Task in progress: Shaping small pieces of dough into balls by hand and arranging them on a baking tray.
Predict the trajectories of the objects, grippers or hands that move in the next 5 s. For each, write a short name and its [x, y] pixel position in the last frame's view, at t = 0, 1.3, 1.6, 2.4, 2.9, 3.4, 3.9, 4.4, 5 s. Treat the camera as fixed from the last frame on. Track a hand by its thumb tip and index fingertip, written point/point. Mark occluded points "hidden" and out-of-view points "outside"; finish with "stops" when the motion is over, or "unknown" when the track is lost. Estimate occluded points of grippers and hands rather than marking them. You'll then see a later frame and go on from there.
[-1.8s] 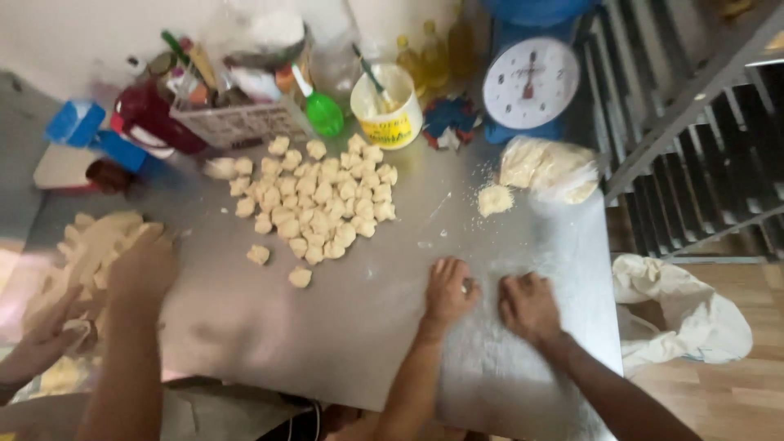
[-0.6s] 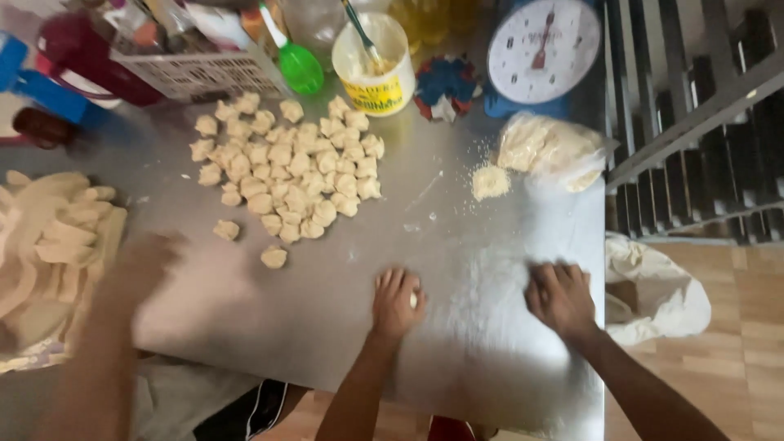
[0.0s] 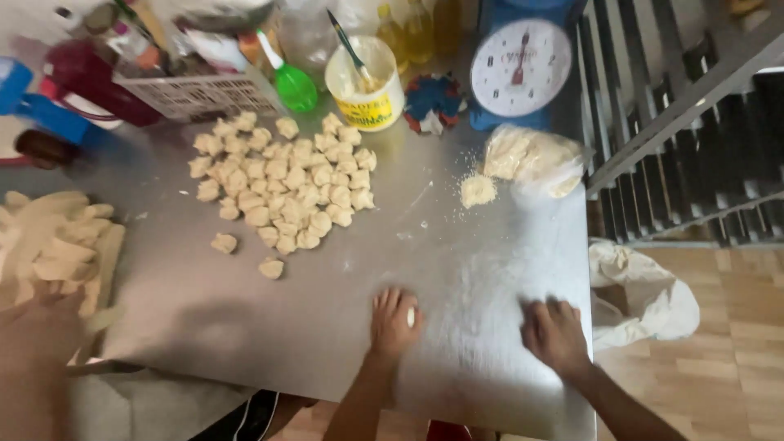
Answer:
small dough ball: [409, 317] [413, 321] [422, 264] [428, 300] [441, 298] [437, 296] [430, 279] [472, 313] [533, 353]
small dough ball: hidden hidden hidden hidden hidden [516, 284] [505, 219] [515, 279] [437, 290]
left hand: [418, 310]/[412, 309] [419, 316]/[416, 316] [429, 259]/[425, 257] [434, 295]/[428, 296] [456, 298]/[445, 286] [447, 309]/[436, 282] [438, 293]/[433, 265] [463, 336]/[475, 282] [449, 294]/[439, 280]
right hand: [525, 325]/[530, 316] [523, 329]/[529, 321] [497, 255]/[505, 249] [510, 284]/[510, 291] [498, 286]/[507, 274] [509, 297]/[532, 277] [503, 233]/[516, 209] [467, 328]/[474, 306] [519, 345]/[531, 334]

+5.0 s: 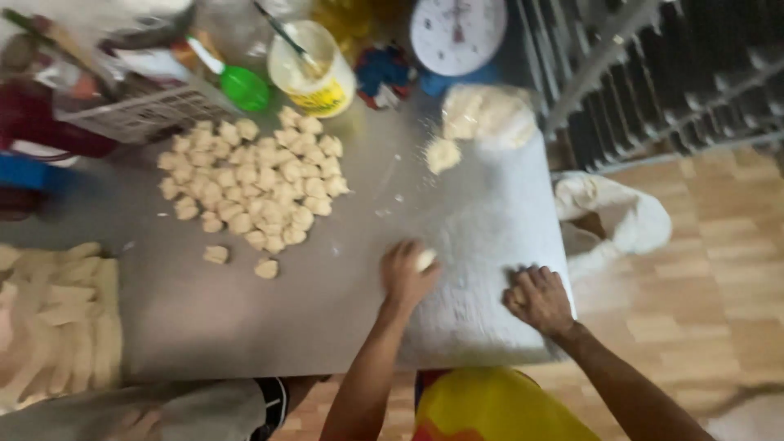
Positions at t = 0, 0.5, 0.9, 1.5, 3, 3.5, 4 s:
small dough ball: [519, 296] hidden hidden hidden hidden [478, 240] [479, 241]
small dough ball: [424, 260] [389, 271] stops
left hand: [436, 261]/[424, 250] [405, 274]/[385, 257] stops
right hand: [506, 293]/[516, 280] [449, 266]/[455, 271] [453, 236]/[465, 231] [465, 231]/[469, 228] [458, 237]/[462, 236] [518, 221]/[517, 207] [466, 255]/[475, 225]

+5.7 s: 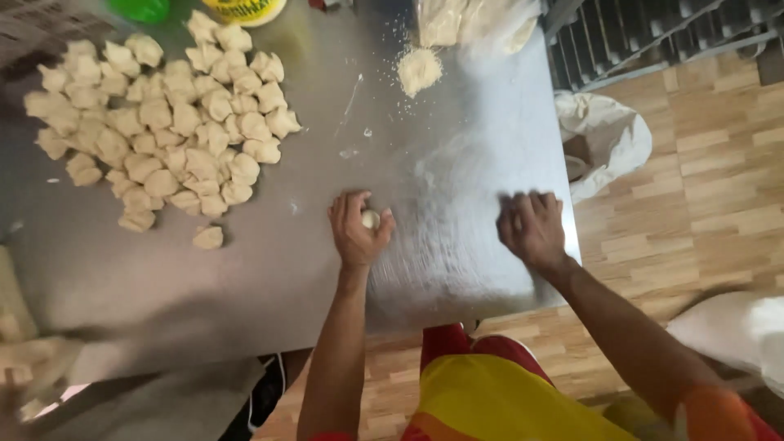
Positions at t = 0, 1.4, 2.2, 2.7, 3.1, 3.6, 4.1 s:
small dough ball: [369, 219] [369, 220] [368, 222] [370, 222] [373, 226] [367, 225] [380, 232]
left hand: [389, 212]/[370, 198] [388, 211]/[368, 198] [388, 212]/[369, 199] [388, 213]/[369, 198] [389, 214]/[372, 200] [385, 215]/[369, 199] [388, 234]/[379, 211]
right hand: [503, 213]/[506, 210] [484, 195]/[492, 198] [471, 207]/[474, 210] [473, 166]/[484, 171] [482, 162]/[492, 160] [487, 189]/[522, 155] [484, 184]/[497, 155]

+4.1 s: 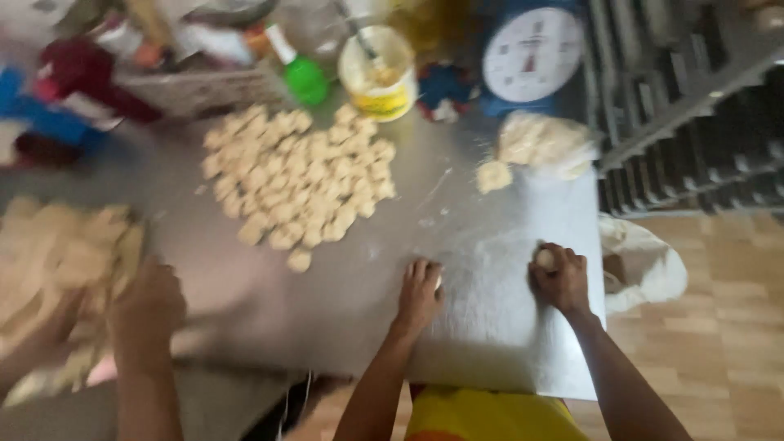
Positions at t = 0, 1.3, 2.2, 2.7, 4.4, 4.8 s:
small dough ball: [436, 282] [426, 302] stops
left hand: [442, 285]/[440, 265] [434, 297]/[424, 295] [436, 297]/[428, 293] stops
right hand: [529, 265]/[544, 244] [488, 282]/[485, 285] [416, 237]/[423, 224] [424, 219]/[433, 211] [406, 203]/[413, 196] [424, 199]/[430, 195]

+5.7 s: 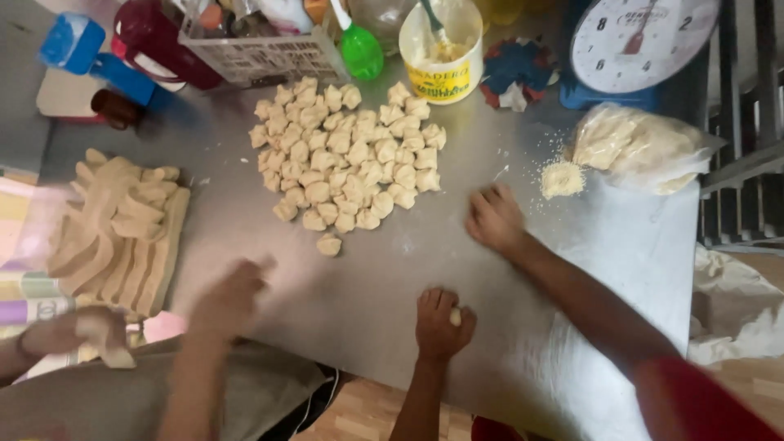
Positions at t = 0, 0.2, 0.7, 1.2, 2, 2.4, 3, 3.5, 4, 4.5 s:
small dough ball: hidden hidden hidden [510, 252] [589, 198] [589, 231] [589, 286] [588, 283] [586, 281] [620, 318]
small dough ball: [454, 316] [451, 315] [454, 319] [457, 316] [482, 268] [508, 212] [506, 252] [508, 255] [510, 257] [554, 336]
left hand: [463, 308]/[457, 305] [461, 307]/[454, 306] [466, 310]/[457, 309] [472, 314]/[457, 307] [494, 277]/[483, 253] [512, 225]/[511, 201] [510, 265]/[517, 240] [556, 223]/[547, 192] [523, 226]/[522, 209] [550, 342]/[540, 328]
right hand: [468, 223]/[474, 217] [450, 252]/[457, 249] [491, 246]/[496, 241] [536, 290]/[549, 256] [584, 211]/[595, 185] [582, 207]/[583, 174] [571, 297]/[599, 278] [564, 232]/[578, 215] [632, 230]/[623, 213] [614, 328]/[596, 308]

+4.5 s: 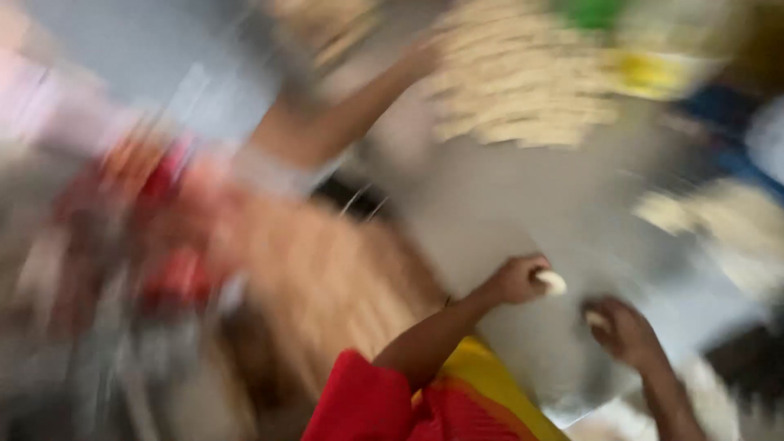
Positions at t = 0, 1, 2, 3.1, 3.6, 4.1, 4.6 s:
small dough ball: [597, 321] outside outside outside outside hidden hidden
small dough ball: [550, 282] outside outside outside outside hidden hidden
left hand: [543, 284]/[546, 273] outside outside outside outside [388, 329]/[386, 316] [481, 140]/[484, 110]
right hand: [587, 319]/[589, 302] outside outside outside [378, 415]/[366, 394] [540, 296]/[533, 274] [543, 151]/[561, 129]

